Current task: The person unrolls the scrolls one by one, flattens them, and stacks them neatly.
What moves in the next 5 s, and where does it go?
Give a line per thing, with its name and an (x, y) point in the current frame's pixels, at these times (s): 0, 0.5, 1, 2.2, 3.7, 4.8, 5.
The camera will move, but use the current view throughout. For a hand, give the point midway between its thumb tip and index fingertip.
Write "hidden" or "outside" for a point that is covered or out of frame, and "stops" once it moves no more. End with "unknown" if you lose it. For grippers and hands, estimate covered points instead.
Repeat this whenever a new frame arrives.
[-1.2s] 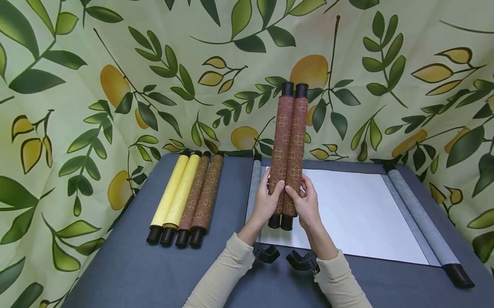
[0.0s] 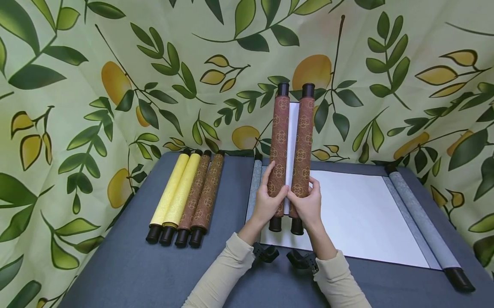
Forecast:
left hand: (283, 174) (281, 181) (283, 181) (276, 179) (268, 174) (265, 175) (263, 173)
right hand: (297, 183) (297, 184) (304, 183) (308, 183) (318, 181) (323, 180) (325, 180)

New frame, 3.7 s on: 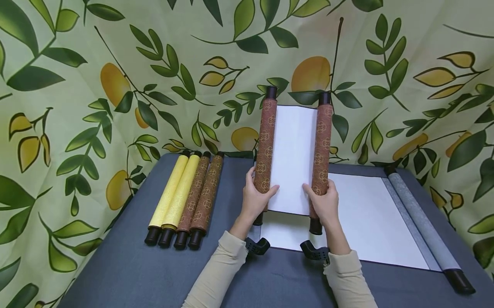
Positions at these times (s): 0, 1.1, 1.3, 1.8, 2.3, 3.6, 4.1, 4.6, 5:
left hand: (268, 175) (264, 176) (262, 175) (258, 170) (260, 173) (258, 175) (254, 173) stops
right hand: (317, 183) (323, 182) (325, 181) (331, 179) (329, 181) (335, 183) (339, 183) (343, 180) (346, 180)

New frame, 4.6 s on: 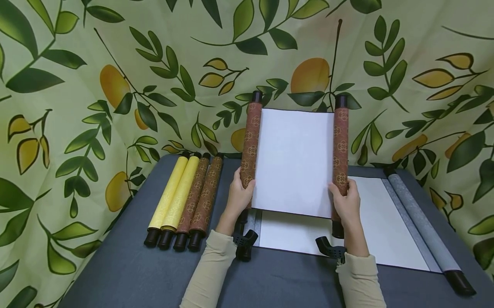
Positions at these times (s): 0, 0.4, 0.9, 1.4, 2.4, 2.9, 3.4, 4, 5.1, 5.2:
left hand: (250, 173) (252, 174) (249, 173) (248, 173) (246, 173) (243, 173) (241, 172) (235, 168) (230, 178) (229, 178)
right hand: (342, 181) (346, 181) (344, 184) (348, 184) (353, 183) (357, 186) (358, 183) (365, 180) (365, 187) (366, 188)

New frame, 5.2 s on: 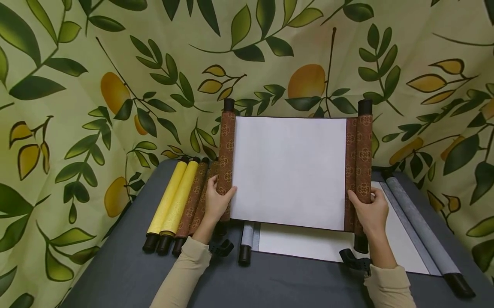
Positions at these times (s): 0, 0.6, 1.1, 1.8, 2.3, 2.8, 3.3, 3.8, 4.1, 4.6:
left hand: (228, 182) (231, 181) (224, 177) (223, 179) (224, 179) (221, 178) stops
right hand: (363, 191) (367, 191) (368, 191) (367, 191) (368, 191) (371, 190) (372, 188) (376, 189) (378, 189) (381, 189)

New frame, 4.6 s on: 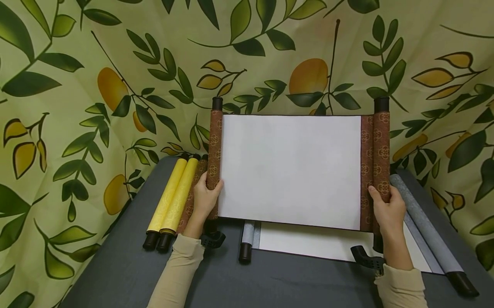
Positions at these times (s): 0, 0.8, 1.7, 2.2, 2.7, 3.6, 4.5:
reddish-brown patterned scroll: (291, 170) (291, 170) (292, 172) (293, 172) (295, 173) (304, 175) (315, 190)
left hand: (219, 176) (213, 174) (215, 176) (213, 175) (210, 173) (214, 175) (225, 187)
right hand: (384, 187) (386, 187) (391, 188) (392, 189) (398, 190) (412, 193) (425, 203)

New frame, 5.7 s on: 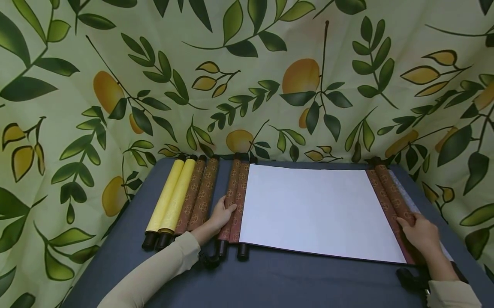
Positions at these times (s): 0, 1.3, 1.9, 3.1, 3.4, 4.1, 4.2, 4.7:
left hand: (232, 201) (232, 202) (223, 199) (185, 194) (185, 197) (188, 196) (189, 197) (191, 200)
right hand: (415, 217) (406, 213) (407, 214) (234, 214) (209, 218) (196, 227) (197, 227) (202, 221)

